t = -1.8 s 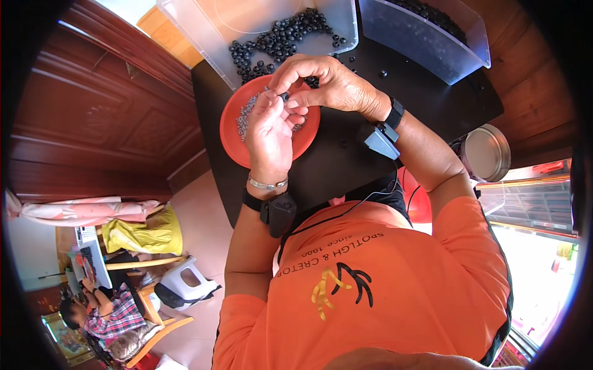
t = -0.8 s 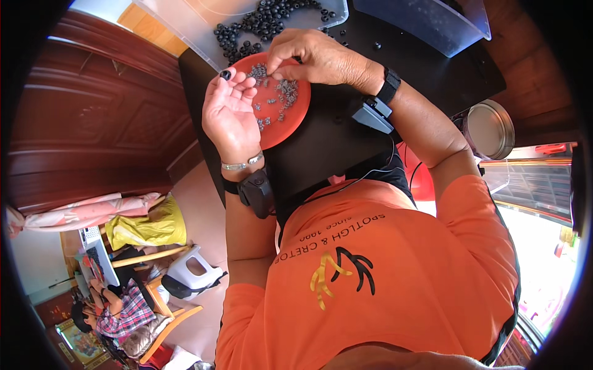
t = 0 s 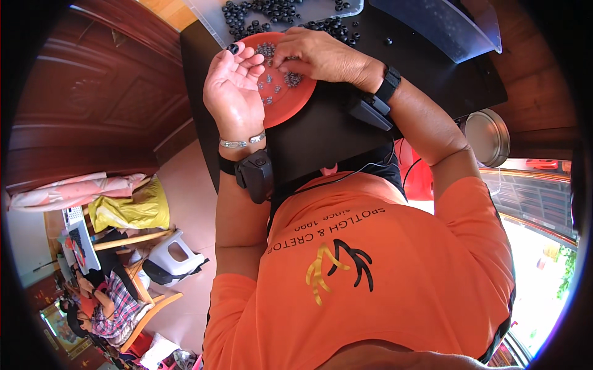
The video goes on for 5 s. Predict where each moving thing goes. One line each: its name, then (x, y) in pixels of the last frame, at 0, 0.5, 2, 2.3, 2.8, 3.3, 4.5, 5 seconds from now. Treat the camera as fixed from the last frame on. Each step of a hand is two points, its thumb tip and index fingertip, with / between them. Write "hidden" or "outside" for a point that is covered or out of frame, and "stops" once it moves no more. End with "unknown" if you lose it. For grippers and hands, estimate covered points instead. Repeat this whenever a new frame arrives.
black plastic bead: (233, 48) (236, 51) (270, 52) (262, 56) (263, 50) (279, 48) (286, 54) (281, 54)
left hand: (222, 53)/(236, 48) (227, 54)/(240, 49) (265, 55)/(279, 52) (253, 54)/(268, 47) (250, 55)/(262, 47) (266, 51)/(281, 44) (270, 55)/(285, 50) (266, 55)/(279, 51)
right hand: (284, 70)/(280, 65) (282, 60)/(274, 54) (282, 52)/(277, 44) (274, 61)/(268, 53) (328, 11)/(331, 10) (351, 19)/(354, 17) (288, 41)/(276, 38) (287, 45)/(276, 42)

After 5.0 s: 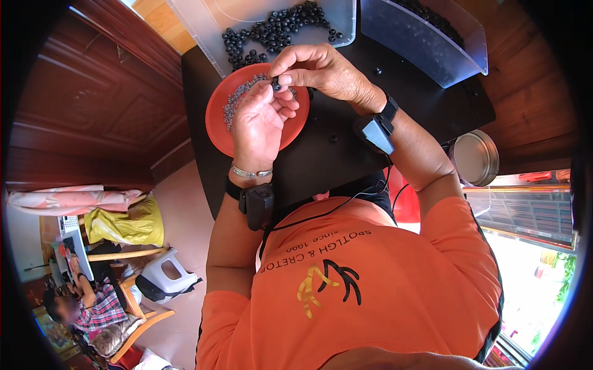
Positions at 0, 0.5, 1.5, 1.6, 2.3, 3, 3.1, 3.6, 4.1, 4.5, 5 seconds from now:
black plastic bead: (276, 87) (271, 87) (268, 89) (268, 90) (267, 85) (267, 87) (266, 87) (258, 80) (268, 83) (272, 84) (261, 89)
left hand: (263, 87)/(274, 84) (258, 86)/(270, 84) (255, 88)/(267, 83) (255, 88)/(267, 83) (253, 83)/(265, 78) (255, 85)/(265, 77) (254, 85)/(265, 76) (259, 85)/(257, 74) (268, 86)/(271, 73) (272, 88)/(276, 71) (267, 97)/(262, 72)
right hand: (282, 78)/(272, 75) (279, 98)/(269, 80) (274, 96)/(270, 81) (274, 97)/(270, 82) (273, 96)/(269, 74) (270, 97)/(263, 82) (270, 94)/(262, 81) (279, 77)/(270, 70) (277, 81)/(260, 95) (278, 81)/(264, 91) (276, 89)/(248, 90)

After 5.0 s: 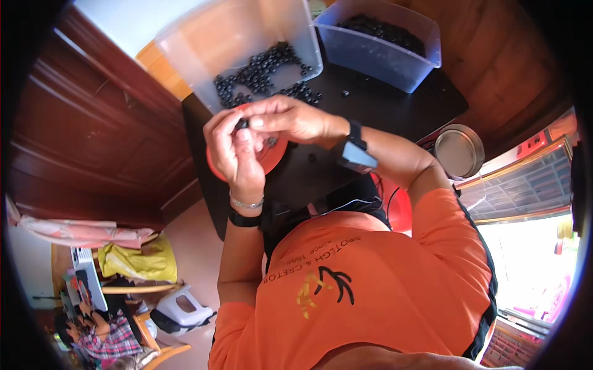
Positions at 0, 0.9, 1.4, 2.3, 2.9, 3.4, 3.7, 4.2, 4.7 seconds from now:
black plastic bead: (243, 124) (295, 59) hidden hidden hidden hidden hidden hidden hidden
black plastic bead: hidden hidden hidden (257, 97) (243, 115) (245, 116) (243, 115) (206, 119) (203, 120)
left hand: (245, 129)/(241, 111) (218, 139)/(212, 124) (198, 114)/(203, 108) (231, 114)/(239, 114) (233, 117)/(244, 111) (236, 117)/(247, 114) (235, 116)/(246, 112) (197, 122)/(210, 117) (195, 123)/(207, 118)
right hand: (254, 123)/(235, 127) (304, 60)/(300, 56) (292, 59)/(289, 54) (262, 99)/(255, 95) (252, 120)/(242, 107) (251, 120)/(245, 111) (249, 119)/(243, 109) (254, 155)/(249, 151) (259, 134)/(251, 133)

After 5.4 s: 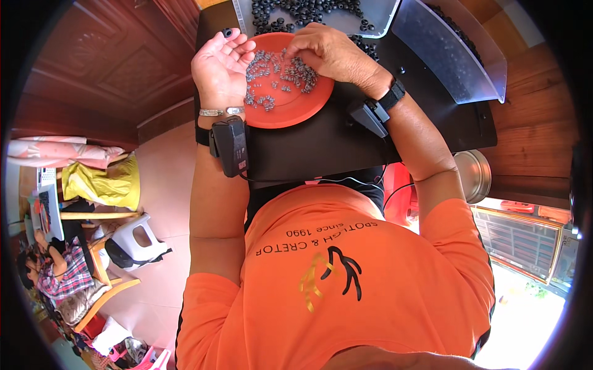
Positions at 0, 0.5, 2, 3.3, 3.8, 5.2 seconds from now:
black plastic bead: (227, 32) (222, 34) (280, 47) (279, 39) (293, 44) (304, 52)
left hand: (217, 34)/(235, 34) (212, 35)/(230, 33) (269, 40)/(287, 37) (267, 36)/(286, 42) (276, 42)/(295, 45) (291, 49)/(305, 52)
right hand: (302, 56)/(291, 55) (270, 82)/(261, 78) (288, 50)/(283, 39) (339, 60)/(332, 54) (309, 41)/(296, 33) (312, 47)/(310, 42)

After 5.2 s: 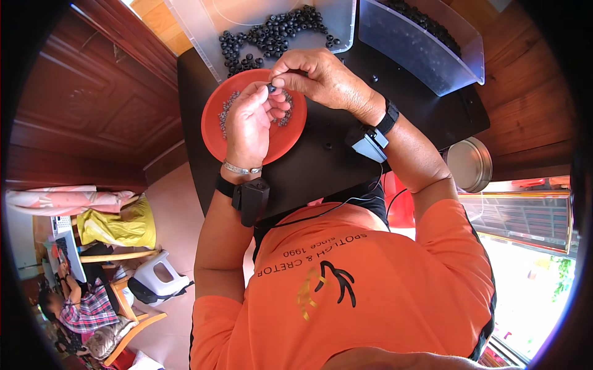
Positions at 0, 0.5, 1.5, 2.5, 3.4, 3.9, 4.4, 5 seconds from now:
left hand: (260, 87)/(274, 86) (252, 87)/(264, 82) (255, 87)/(270, 83) (254, 86)/(265, 82) (232, 83)/(248, 80) (235, 85)/(249, 85) unknown
right hand: (276, 83)/(275, 77) (270, 97)/(260, 76) (272, 84)/(264, 77) (271, 94)/(262, 76) outside (315, 72)/(312, 67) (306, 65)/(302, 62) (311, 87)/(307, 77)

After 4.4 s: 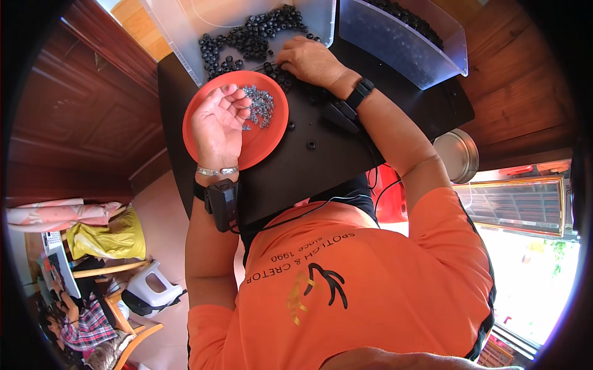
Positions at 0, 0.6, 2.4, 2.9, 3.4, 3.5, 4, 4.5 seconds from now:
black plastic bead: hidden hidden (255, 91) (199, 82) (191, 83) (192, 81) (203, 83) (235, 86)
right hand: (286, 65)/(282, 62) (292, 86)/(287, 76) (263, 101)/(262, 86) (262, 116)/(256, 111) (243, 118)/(235, 115) (240, 123)/(233, 119) (242, 89)/(236, 85) (243, 81)/(239, 76)

